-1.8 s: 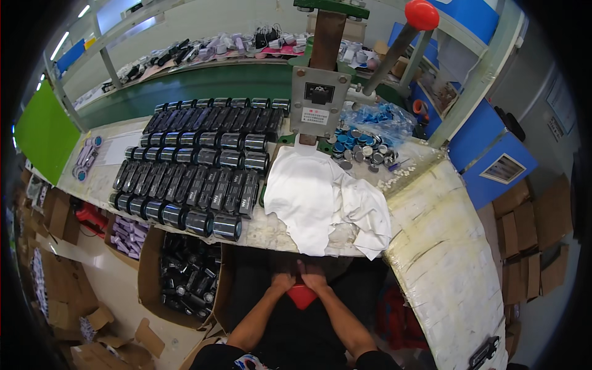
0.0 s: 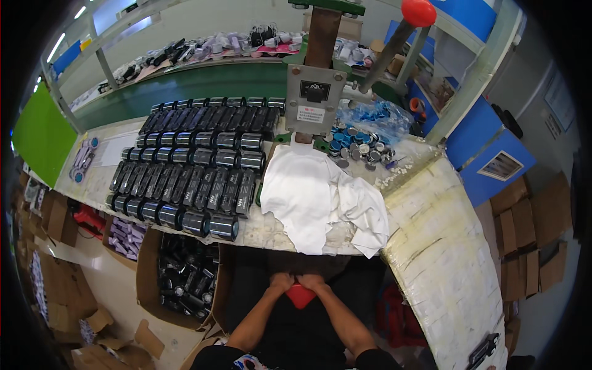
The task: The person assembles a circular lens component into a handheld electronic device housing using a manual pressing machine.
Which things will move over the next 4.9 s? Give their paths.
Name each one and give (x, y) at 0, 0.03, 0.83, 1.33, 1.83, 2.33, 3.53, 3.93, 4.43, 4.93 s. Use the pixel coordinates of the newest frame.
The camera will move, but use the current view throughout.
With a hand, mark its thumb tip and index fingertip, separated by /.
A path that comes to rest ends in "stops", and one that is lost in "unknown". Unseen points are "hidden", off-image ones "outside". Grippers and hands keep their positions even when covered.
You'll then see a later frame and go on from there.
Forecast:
black handheld fan housing: (482, 349) (482, 349) (482, 349) (482, 349) (483, 350) (484, 347) (405, 210) (298, 253) (295, 262) (304, 269)
black handheld fan housing: (487, 351) (487, 351) (487, 351) (487, 351) (490, 349) (489, 348) (444, 207) stops
left hand: (294, 276)/(289, 269) (294, 275)/(288, 269) (290, 274)/(284, 268) (285, 274)/(279, 270) (294, 270)/(290, 266) (293, 273)/(286, 267) (325, 274)/(336, 268) (272, 233)/(315, 242) (269, 241)/(309, 258) (278, 246)/(317, 263)
right hand: (295, 268)/(301, 268) (295, 269)/(300, 269) (293, 273)/(298, 268) (301, 283)/(301, 278) (489, 332)/(501, 341) (478, 344)/(486, 356) (398, 231)/(414, 209) (345, 206)/(341, 201) (346, 167)/(348, 165) (400, 196)/(399, 199)

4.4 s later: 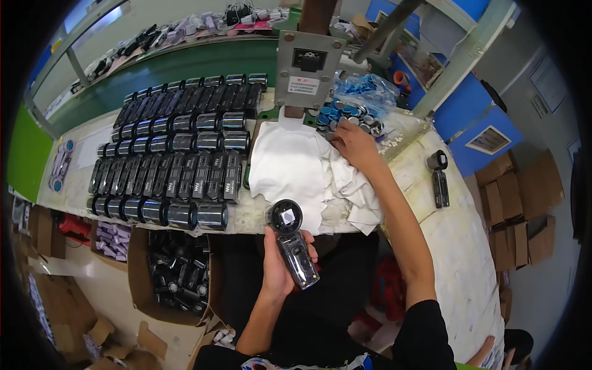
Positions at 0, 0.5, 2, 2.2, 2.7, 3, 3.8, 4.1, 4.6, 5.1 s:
black handheld fan housing: (294, 245) (305, 251) (314, 257) (313, 254) (317, 266) (312, 268) (286, 276) (296, 263) (297, 179) (293, 163)
round blue lens cap: hidden (392, 177) (325, 239) (328, 241) (326, 245) (316, 239) (271, 258) (298, 229) (294, 142) (294, 127)
left hand: (265, 225)/(309, 239) (275, 229)/(318, 244) (288, 246)/(316, 233) (301, 252)/(311, 231) (291, 253)/(319, 240) (288, 249)/(318, 242) (260, 250)/(301, 240) (265, 249)/(316, 257) (280, 181)/(316, 183) (273, 165)/(310, 170)
right hand: (337, 141)/(339, 139) (395, 169)/(394, 172) (326, 252)/(331, 240) (330, 254)/(333, 241) (333, 261)/(330, 249) (330, 267)/(323, 247) (275, 289)/(292, 224) (296, 241)/(297, 201) (404, 83)/(394, 68) unknown

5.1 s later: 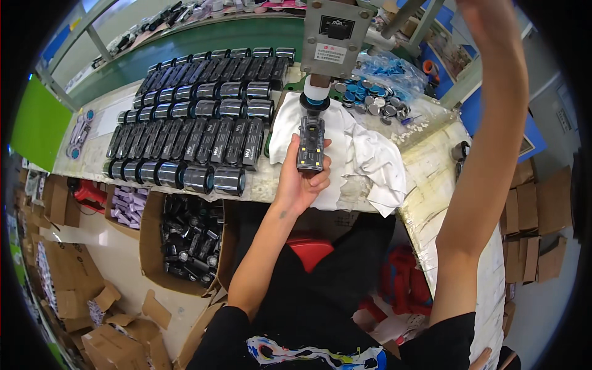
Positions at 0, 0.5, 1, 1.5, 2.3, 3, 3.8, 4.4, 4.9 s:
black handheld fan housing: (312, 134) (311, 133) (310, 133) (312, 134) (313, 141) (283, 145) (210, 50) (254, 42) (265, 54)
round blue lens cap: (315, 100) (313, 100) (312, 100) (314, 101) (307, 106) (299, 111) (224, 33) (268, 31) hidden
press lever with red knob: (406, 17) (413, 18) (415, 39) (421, 54) (406, 9) (415, 2) (420, 1) (416, 1) (415, 2)
left hand: (292, 136)/(329, 144) (290, 135)/(327, 143) (291, 136)/(327, 143) (292, 135)/(328, 142) (325, 176)/(316, 164) (288, 194)/(290, 161) (215, 70)/(213, 65) (258, 50)/(243, 55) (268, 67)/(253, 64)

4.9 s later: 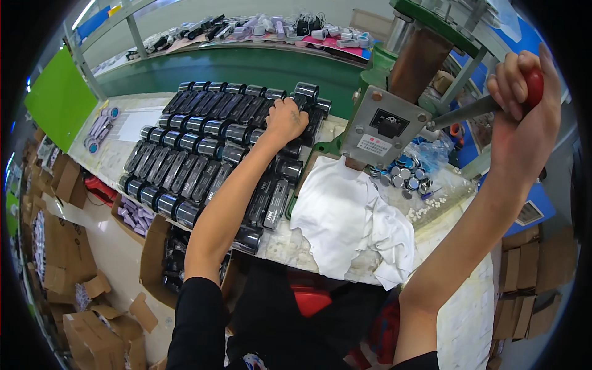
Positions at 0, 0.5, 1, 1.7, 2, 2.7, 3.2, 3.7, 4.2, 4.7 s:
black handheld fan housing: (302, 100) (293, 107) (276, 152) (268, 177) (267, 182) (285, 117) (306, 102) stops
left hand: (302, 115)/(287, 106) (292, 123)/(279, 108) (275, 175)/(263, 151) (267, 200)/(253, 174) (267, 205)/(254, 177) (284, 135)/(274, 110) (305, 118)/(299, 95) (307, 112)/(295, 99) (308, 115)/(295, 100) (312, 115)/(298, 100)

